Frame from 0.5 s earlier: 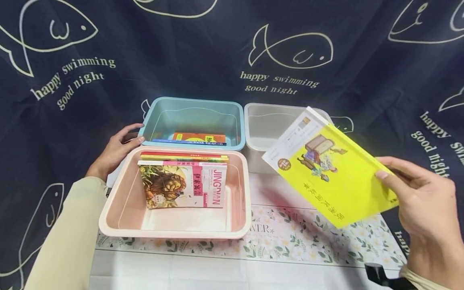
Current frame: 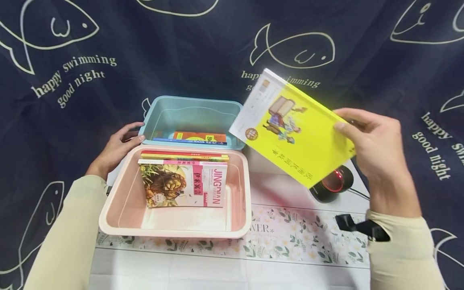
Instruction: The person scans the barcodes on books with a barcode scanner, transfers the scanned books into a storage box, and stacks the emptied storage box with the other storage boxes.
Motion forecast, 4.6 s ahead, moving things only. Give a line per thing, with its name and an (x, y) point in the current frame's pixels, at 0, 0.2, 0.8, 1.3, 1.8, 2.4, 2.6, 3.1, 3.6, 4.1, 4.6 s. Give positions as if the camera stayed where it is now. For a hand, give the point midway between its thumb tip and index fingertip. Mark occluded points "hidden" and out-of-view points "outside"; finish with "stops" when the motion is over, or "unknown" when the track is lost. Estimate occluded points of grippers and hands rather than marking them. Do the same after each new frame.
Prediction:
bright yellow book with white band: (291, 127) (270, 115) (231, 99) (212, 90) (206, 96) (194, 115) (190, 123) (190, 133) stops
right hand: (339, 118) (316, 104) (264, 81) (238, 72) (231, 81) (218, 101) (213, 109) (211, 128) (211, 137) (212, 137) (212, 131)

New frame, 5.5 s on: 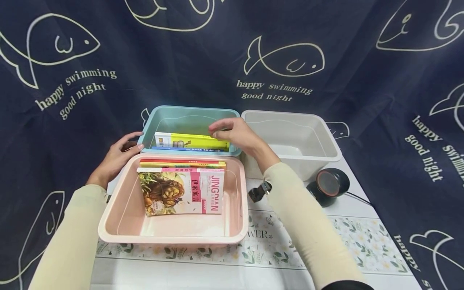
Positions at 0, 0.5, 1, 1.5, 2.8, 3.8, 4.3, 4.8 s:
pink and white book with lion cover: (182, 192) (182, 192) (182, 192) (179, 192) (178, 193) (180, 196) (180, 181) (197, 157)
right hand: (215, 133) (226, 165) (221, 169) (213, 172) (200, 178) (203, 174) (209, 161) (235, 140)

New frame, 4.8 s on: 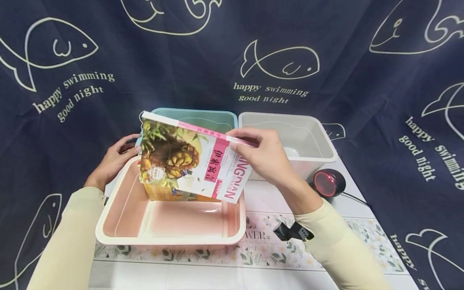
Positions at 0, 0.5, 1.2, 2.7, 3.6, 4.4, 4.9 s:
pink and white book with lion cover: (194, 159) (231, 148) (281, 170) (313, 219) (312, 199) (275, 125) (240, 104)
right hand: (232, 142) (273, 136) (324, 162) (351, 218) (357, 197) (318, 113) (278, 88)

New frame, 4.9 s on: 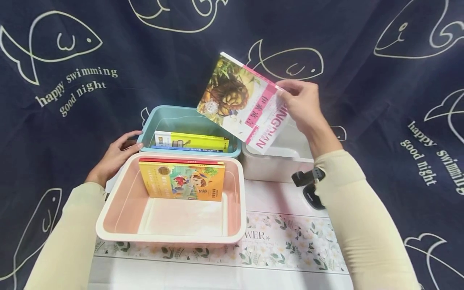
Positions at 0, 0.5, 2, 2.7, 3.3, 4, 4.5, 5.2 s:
pink and white book with lion cover: (244, 103) (224, 95) (201, 96) (198, 110) (194, 127) (189, 138) (188, 141) (187, 135)
right hand: (282, 89) (255, 78) (228, 78) (222, 96) (217, 117) (210, 136) (211, 144) (213, 137)

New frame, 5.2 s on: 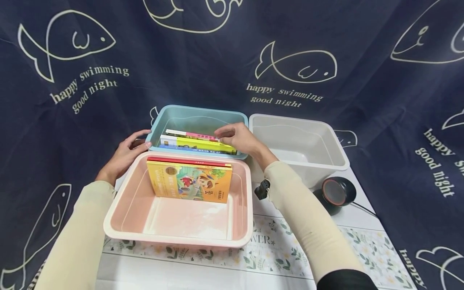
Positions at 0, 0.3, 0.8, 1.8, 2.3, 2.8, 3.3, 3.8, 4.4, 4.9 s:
pink and white book with lion cover: (196, 135) (198, 133) (203, 127) stops
orange-yellow book with cartoon boy cover: (190, 182) (190, 182) (190, 182) (189, 184) (188, 185) (185, 186) (185, 186) (196, 168) (224, 142) (265, 157)
right hand: (221, 138) (223, 134) (228, 143) (222, 169) (211, 172) (207, 175) (205, 176) (221, 155) (260, 129) (299, 149)

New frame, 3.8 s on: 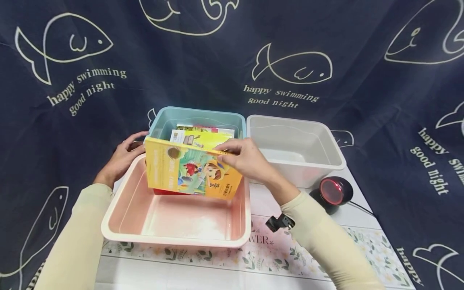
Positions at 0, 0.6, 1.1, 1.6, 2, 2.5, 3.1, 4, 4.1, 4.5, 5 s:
orange-yellow book with cartoon boy cover: (194, 169) (222, 142) (262, 157) (299, 174) (314, 194) (319, 221) (323, 229) (305, 164) (300, 155) (273, 125) (229, 100)
right hand: (219, 156) (257, 130) (296, 149) (336, 171) (346, 190) (348, 215) (356, 228) (346, 160) (341, 149) (311, 117) (263, 93)

